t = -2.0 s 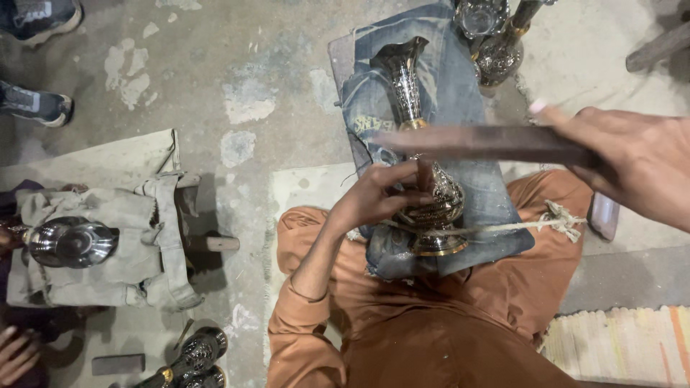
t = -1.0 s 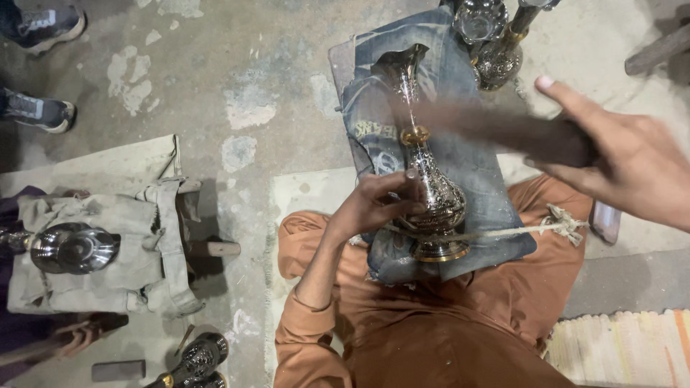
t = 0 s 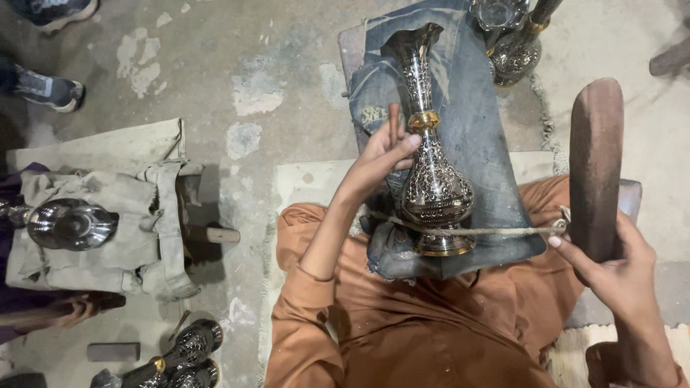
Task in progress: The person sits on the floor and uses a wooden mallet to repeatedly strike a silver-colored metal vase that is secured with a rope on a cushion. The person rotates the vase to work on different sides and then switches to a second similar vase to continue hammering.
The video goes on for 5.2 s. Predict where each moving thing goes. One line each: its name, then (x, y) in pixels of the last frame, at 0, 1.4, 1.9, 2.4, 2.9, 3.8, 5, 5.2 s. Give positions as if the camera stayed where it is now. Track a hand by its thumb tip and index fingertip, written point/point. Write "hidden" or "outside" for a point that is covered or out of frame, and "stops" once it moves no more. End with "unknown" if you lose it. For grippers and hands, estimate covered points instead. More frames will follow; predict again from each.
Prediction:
long dark wooden mallet: (595, 172) (563, 171) (581, 170) (579, 129) (572, 126) (581, 123) (555, 133) (588, 128)
small chisel with reddish handle: (394, 131) (430, 139) (454, 142) (467, 146) (471, 148) (468, 146) stops
left hand: (416, 139)/(418, 125) (437, 164)/(437, 137) (463, 165)/(446, 140) (471, 168)/(474, 134) (470, 168)/(478, 130) (469, 165)/(474, 128) (464, 168)/(466, 132) (470, 166)/(472, 129)
right hand: (557, 239)/(578, 214) (544, 239)/(553, 213) (556, 240)/(553, 199) (565, 214)/(582, 156) (589, 188)/(638, 115) (588, 184)/(631, 115) (598, 186)/(592, 124) (603, 189)/(604, 123)

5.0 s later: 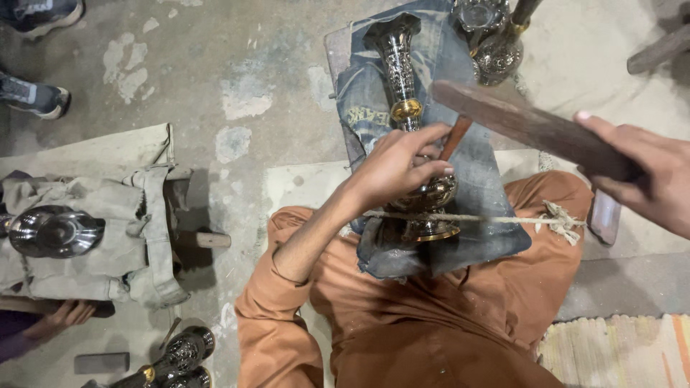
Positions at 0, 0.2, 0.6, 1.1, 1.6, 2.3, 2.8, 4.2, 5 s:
long dark wooden mallet: (539, 130) (570, 125) (575, 91) (516, 118) (521, 86) (554, 57) (523, 67) (507, 147) (460, 150)
small chisel with reddish handle: (451, 144) (449, 144) (443, 145) (435, 146) (429, 148) (421, 148) (414, 153) (398, 178) (395, 191)
left hand: (451, 167)/(452, 131) (457, 164)/(458, 128) (448, 165)/(445, 136) (438, 170)/(437, 131) (432, 170)/(432, 130) (426, 169)/(426, 137) (419, 171)/(423, 143) (411, 189)/(407, 168) (409, 193)/(407, 188)
right hand: (582, 182)/(574, 121) (586, 184)/(584, 120) (583, 171)/(601, 99) (579, 163)/(554, 99) (567, 144)/(573, 60) (559, 128)/(577, 33) (553, 140)/(543, 57) (610, 184)/(596, 135) (572, 151)/(578, 145)

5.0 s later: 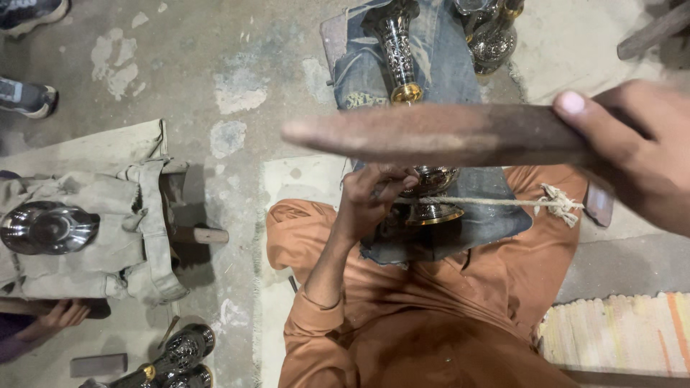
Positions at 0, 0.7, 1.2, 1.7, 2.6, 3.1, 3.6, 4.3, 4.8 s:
long dark wooden mallet: (458, 135) (461, 149) (440, 133) (466, 152) (468, 131) (452, 135) (462, 134) (456, 144) (465, 162)
small chisel with reddish handle: (395, 178) (390, 177) (387, 176) (387, 172) (388, 163) (391, 178) (391, 174) (395, 178) hidden
right hand: (569, 131)/(575, 125) (563, 147)/(496, 118) (540, 159)/(515, 95) (581, 155)/(513, 135) (571, 151)/(543, 96) (560, 139)/(552, 77) (563, 136)/(519, 91) (549, 154)/(524, 93) (579, 162)/(525, 128)

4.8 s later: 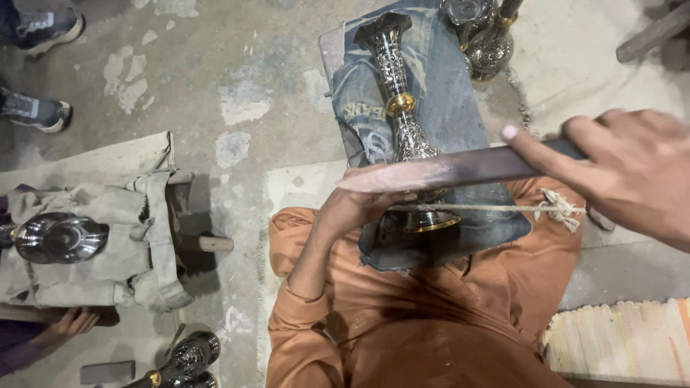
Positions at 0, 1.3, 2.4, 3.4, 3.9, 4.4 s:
long dark wooden mallet: (464, 168) (457, 142) (474, 137) (474, 151) (481, 146) (502, 141)
left hand: (402, 197)/(410, 177) (409, 188)/(406, 176) (402, 194)/(412, 183) (414, 187)/(420, 172) stops
right hand: (578, 166)/(521, 134) (553, 163)/(555, 104) (539, 168)/(522, 109) (568, 167)/(538, 126) (572, 171)/(555, 116) (577, 162)/(588, 98)

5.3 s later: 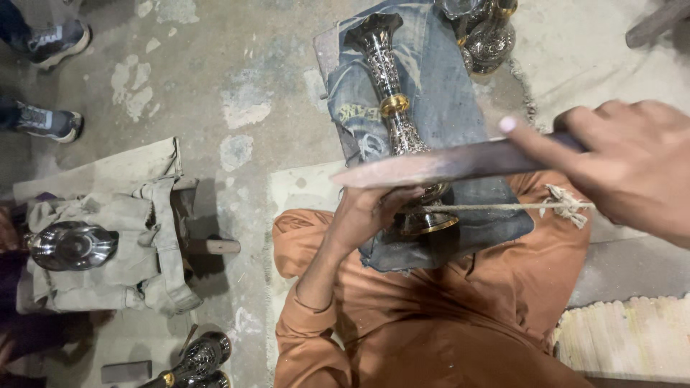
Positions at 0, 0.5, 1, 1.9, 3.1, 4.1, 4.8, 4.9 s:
long dark wooden mallet: (461, 162) (496, 150) (625, 80) (477, 141) (474, 155) (641, 86) (532, 129) (531, 137)
small chisel with reddish handle: (410, 180) (414, 181) (425, 164) (419, 176) hidden (438, 169) (411, 180) (422, 179)
left hand: (413, 192)/(414, 175) (409, 195)/(418, 176) (420, 187)/(432, 160) (422, 189)/(422, 167) (416, 195)/(429, 170) (427, 188)/(449, 156) (423, 192)/(418, 178) (428, 193)/(425, 174)
right hand: (563, 164)/(507, 124) (547, 177)/(549, 114) (567, 172)/(594, 110) (565, 154)/(552, 90) (556, 161)/(524, 115) (565, 154)/(588, 124) (561, 184)/(584, 127) (568, 180)/(591, 129)

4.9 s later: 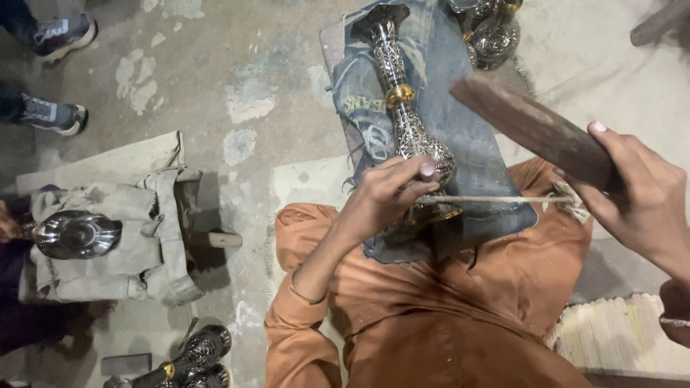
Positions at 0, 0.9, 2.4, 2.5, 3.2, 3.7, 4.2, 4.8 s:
long dark wooden mallet: (535, 131) (515, 160) (466, 155) (461, 174) (437, 178) (537, 158) (564, 165) (550, 165)
small chisel with reddish handle: (426, 172) hidden (410, 186) (406, 181) (374, 148) (351, 124) (375, 103) (366, 102)
left hand: (432, 186)/(429, 167) (428, 183)/(434, 170) (399, 198)/(404, 178) (396, 202)/(398, 173) (394, 199)/(396, 177) (356, 119)/(360, 117) (403, 105)/(399, 93) (393, 103)/(365, 85)
right hand: (571, 175)/(595, 124) (576, 189)/(583, 142) (536, 181)/(522, 106) (561, 170)/(509, 138) (533, 186)/(505, 121) (573, 201)/(589, 144) (538, 226)/(556, 194) (533, 224)/(551, 192)

